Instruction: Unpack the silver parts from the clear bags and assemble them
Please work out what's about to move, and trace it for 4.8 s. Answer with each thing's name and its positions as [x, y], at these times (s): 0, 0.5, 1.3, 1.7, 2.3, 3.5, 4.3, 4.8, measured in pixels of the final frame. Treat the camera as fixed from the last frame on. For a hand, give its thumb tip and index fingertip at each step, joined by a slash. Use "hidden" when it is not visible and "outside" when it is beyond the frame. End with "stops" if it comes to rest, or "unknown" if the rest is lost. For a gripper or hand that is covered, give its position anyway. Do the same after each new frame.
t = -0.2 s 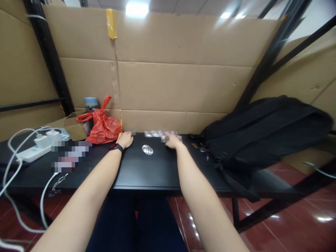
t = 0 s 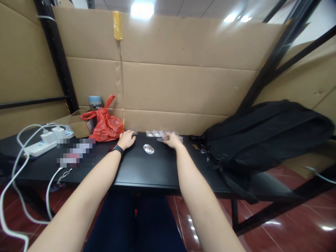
clear plastic bag: hidden [149, 136] [149, 138] [149, 133] [147, 133] [136, 131] [139, 130] [139, 130]
round silver part: hidden [149, 135] [148, 143] [147, 155] stops
left hand: [158, 137]/[159, 135] [170, 140]/[170, 136] [169, 138]/[170, 139] [166, 135]/[165, 132] [162, 135]/[164, 136] [158, 136]/[159, 134] stops

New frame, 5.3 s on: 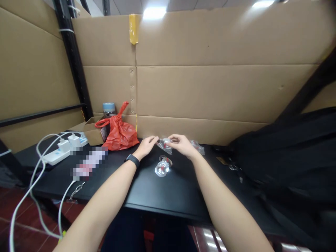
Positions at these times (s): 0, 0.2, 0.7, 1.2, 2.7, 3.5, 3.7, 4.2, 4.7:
clear plastic bag: [165, 145] [163, 148] [165, 145] [167, 141] [152, 137] [150, 140] [150, 140] hidden hidden
clear plastic bag: hidden hidden hidden hidden [166, 146] [169, 149] [169, 149] [166, 142] [162, 137]
round silver part: [166, 144] [164, 147] [164, 146] [166, 158] [166, 158] hidden hidden hidden hidden
round silver part: hidden hidden hidden hidden hidden [169, 146] [168, 155] [164, 158] [164, 158]
left hand: [180, 140]/[182, 143] [187, 154]/[188, 148] [187, 148]/[186, 151] [186, 151]/[187, 142] [173, 146]/[175, 142] [189, 149]/[188, 151] [188, 148]/[188, 150] [184, 143]/[184, 142] [182, 145]/[184, 145]
right hand: [188, 144]/[189, 143] [188, 145]/[187, 145] [189, 142]/[189, 139] [193, 144]/[197, 139] [193, 148]/[190, 146] [194, 141]/[193, 142] [194, 142]/[193, 144] [193, 144]/[194, 140] [190, 144]/[190, 139]

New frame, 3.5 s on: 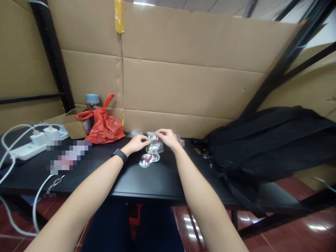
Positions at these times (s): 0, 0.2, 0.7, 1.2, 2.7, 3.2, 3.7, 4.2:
clear plastic bag: [154, 142] [154, 142] [152, 135] [148, 131] [134, 132] [134, 132] hidden hidden
round silver part: [154, 139] [153, 148] [149, 151] [149, 151] hidden hidden hidden hidden
left hand: [173, 142]/[173, 144] [172, 140]/[173, 143] [169, 137]/[170, 136] [167, 138]/[170, 138] [175, 143]/[174, 137] [178, 142]/[177, 143] [175, 137]/[175, 137] [173, 137]/[173, 136]

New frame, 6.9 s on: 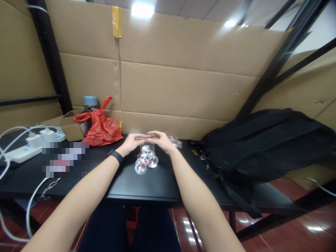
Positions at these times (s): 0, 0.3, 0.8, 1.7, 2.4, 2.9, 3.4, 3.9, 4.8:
clear plastic bag: [148, 142] [147, 136] [139, 133] [135, 134] [135, 134] [135, 134] [135, 134] hidden hidden
clear plastic bag: hidden hidden hidden hidden hidden hidden [169, 139] [164, 142] [151, 134]
round silver part: hidden hidden hidden hidden hidden hidden [169, 139] [165, 141] [145, 152]
left hand: [170, 143]/[171, 139] [167, 138]/[166, 130] [161, 139]/[165, 140] [184, 151]/[177, 156] [184, 159]/[181, 162] [182, 154]/[182, 158] [173, 142]/[174, 143] [169, 140]/[169, 145] [162, 142]/[169, 137]
right hand: [171, 141]/[170, 135] [173, 137]/[174, 133] [170, 135]/[174, 132] [170, 127]/[160, 134] [172, 140]/[164, 133] [175, 126]/[171, 133] [194, 147]/[194, 143] [185, 148]/[186, 144] [176, 131]/[176, 132]

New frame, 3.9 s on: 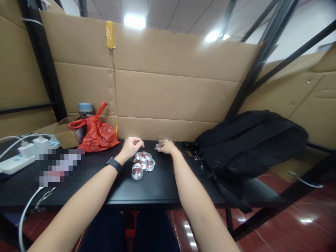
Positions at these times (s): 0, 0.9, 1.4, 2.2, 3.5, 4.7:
clear plastic bag: [160, 146] [147, 139] [132, 138] [135, 138] stops
clear plastic bag: hidden hidden hidden hidden [156, 144] [141, 147]
round silver part: [161, 145] [142, 157] [142, 157] [142, 157] [142, 157] hidden
left hand: [165, 144]/[166, 149] [159, 146]/[165, 141] [152, 143]/[155, 143] [154, 147]/[155, 141] [154, 141]/[154, 145] [157, 141]/[156, 147]
right hand: [181, 151]/[182, 147] [172, 135]/[172, 136] [170, 137]/[171, 136] [186, 134]/[186, 136] [179, 149]/[178, 146] [166, 143]/[166, 145]

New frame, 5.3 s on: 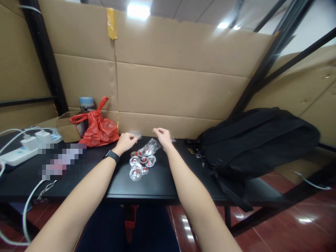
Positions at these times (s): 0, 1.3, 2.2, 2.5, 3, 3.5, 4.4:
clear plastic bag: [152, 146] [152, 146] [150, 144] [149, 139] [149, 132] [133, 137] [132, 145]
left hand: [160, 139]/[159, 144] [158, 139]/[158, 144] [160, 141]/[162, 142] [162, 144]/[169, 134] [166, 138]/[170, 137] [151, 140]/[153, 141] [150, 145]/[151, 144]

